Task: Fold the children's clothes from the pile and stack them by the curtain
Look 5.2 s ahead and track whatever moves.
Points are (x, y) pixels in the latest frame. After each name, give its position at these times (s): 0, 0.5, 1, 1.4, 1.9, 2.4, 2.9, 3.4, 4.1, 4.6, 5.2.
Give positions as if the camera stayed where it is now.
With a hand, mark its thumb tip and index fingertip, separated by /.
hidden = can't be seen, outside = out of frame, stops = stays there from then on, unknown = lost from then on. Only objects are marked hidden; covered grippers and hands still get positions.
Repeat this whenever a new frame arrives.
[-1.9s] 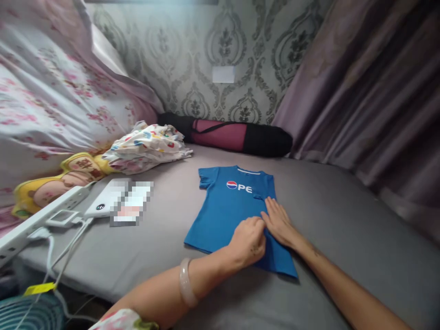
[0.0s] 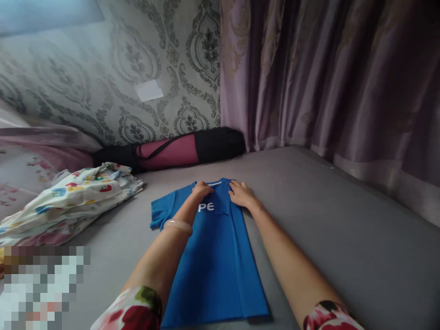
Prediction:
left hand: (214, 190)/(210, 190) (223, 193)/(226, 189) (224, 201)/(223, 193) (221, 201)/(223, 196) (217, 202)/(222, 196) (218, 202)/(224, 200) (215, 203)/(222, 198) (193, 248)/(196, 227) (154, 278)/(156, 248) (163, 288)/(166, 255) (152, 264)/(151, 258)
right hand: (229, 191)/(228, 185) (231, 194)/(227, 187) (231, 186)/(228, 186) (231, 187)/(233, 189) (233, 191)/(236, 193) (223, 192)/(225, 183) (223, 192)/(225, 184) (223, 205)/(226, 192) outside/(220, 292) (215, 206)/(223, 192) (203, 197)/(208, 195)

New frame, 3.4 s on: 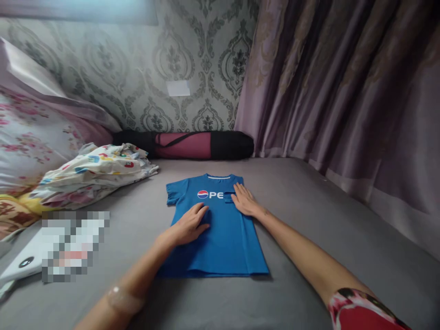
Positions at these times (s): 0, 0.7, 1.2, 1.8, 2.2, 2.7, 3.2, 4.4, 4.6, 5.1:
blue Pepsi T-shirt: (215, 218) (215, 218) (215, 218) (215, 218) (207, 222) (207, 219) (206, 221) (219, 219) stops
left hand: (206, 224)/(209, 208) (173, 241)/(174, 219) (182, 248)/(183, 225) (173, 229)/(169, 226) (172, 232)/(164, 238) (173, 235)/(164, 241) (171, 236)/(163, 242) (194, 246)/(197, 246) (194, 242)/(198, 244) (190, 202)/(196, 204)
right hand: (232, 194)/(235, 185) (241, 289)/(233, 253) (227, 193)/(233, 184) (216, 185)/(219, 185) (171, 185)/(173, 189) (169, 187)/(170, 182) (184, 173)/(182, 177) (210, 182)/(209, 181) stops

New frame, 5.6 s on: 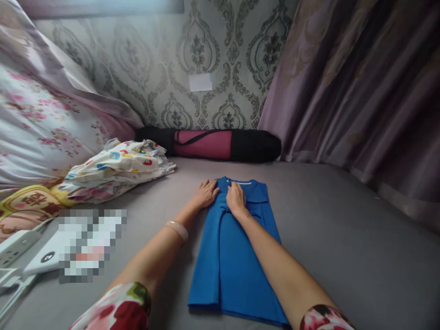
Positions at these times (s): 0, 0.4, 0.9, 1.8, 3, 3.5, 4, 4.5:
left hand: (218, 188)/(218, 180) (220, 189)/(217, 182) (213, 193)/(218, 184) (214, 187)/(218, 182) (227, 240)/(224, 220) (270, 292)/(288, 281) (255, 303)/(269, 279) (228, 271)/(224, 240)
right hand: (231, 187)/(229, 186) (232, 187)/(231, 185) (228, 195)/(218, 191) (213, 198)/(216, 186) (240, 155)/(221, 168) unknown

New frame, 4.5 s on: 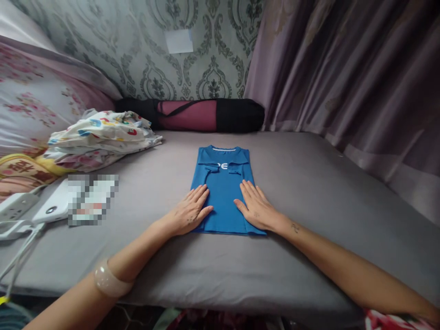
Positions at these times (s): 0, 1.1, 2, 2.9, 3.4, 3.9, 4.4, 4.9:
blue Pepsi T-shirt: (225, 185) (225, 185) (223, 186) (223, 176) stops
left hand: (212, 208)/(210, 191) (199, 231)/(204, 216) (187, 217)/(202, 210) (197, 186)/(195, 180) (191, 186)/(192, 179) (211, 203)/(220, 192) (200, 195)/(208, 185) (195, 193)/(201, 184)
right hand: (235, 200)/(241, 183) (248, 235)/(241, 211) (262, 222)/(246, 213) (254, 186)/(253, 181) (259, 188)/(256, 182) (239, 208)/(228, 195) (247, 204)/(238, 187) (227, 206)/(212, 193)

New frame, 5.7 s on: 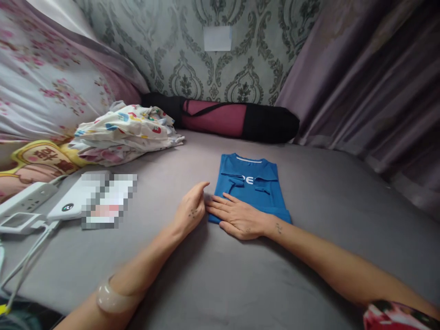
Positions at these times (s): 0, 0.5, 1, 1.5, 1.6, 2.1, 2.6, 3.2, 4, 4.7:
blue Pepsi T-shirt: (249, 191) (249, 191) (249, 191) (251, 192) (251, 191) (251, 190) (257, 216) (257, 223) (251, 207) (254, 208)
left hand: (203, 193)/(210, 184) (223, 210)/(230, 200) (227, 226)/(234, 217) (230, 212)/(236, 208) (230, 210)/(234, 205) (214, 212)/(233, 205) (212, 243)/(240, 240) (223, 208)/(221, 214) (223, 185)/(218, 186) (248, 202)/(246, 190)
right hand: (220, 226)/(205, 208) (256, 225)/(245, 203) (265, 234)/(258, 205) (275, 232)/(260, 211) (281, 229)/(262, 209) (293, 227)/(267, 209) (325, 266)/(283, 245) (299, 224)/(288, 221) (287, 198)/(286, 199) (253, 207)/(249, 190)

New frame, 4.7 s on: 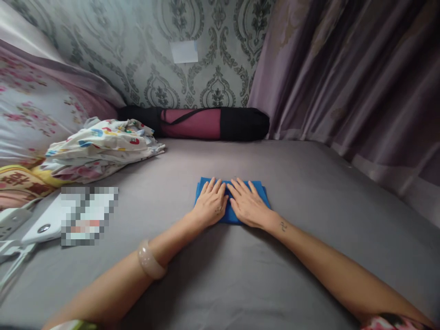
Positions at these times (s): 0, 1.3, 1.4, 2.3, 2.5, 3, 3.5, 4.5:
left hand: (227, 196)/(225, 186) (234, 200)/(225, 184) (228, 195)/(220, 181) (208, 192)/(207, 183) (205, 188)/(206, 181) (193, 181)/(200, 178) (207, 187)/(208, 178) (215, 183)/(214, 186)
right hand: (232, 200)/(228, 186) (244, 195)/(245, 182) (246, 194)/(248, 181) (222, 199)/(225, 184) (222, 197)/(226, 184) (195, 198)/(198, 182) (214, 192)/(217, 178) (248, 184)/(241, 183)

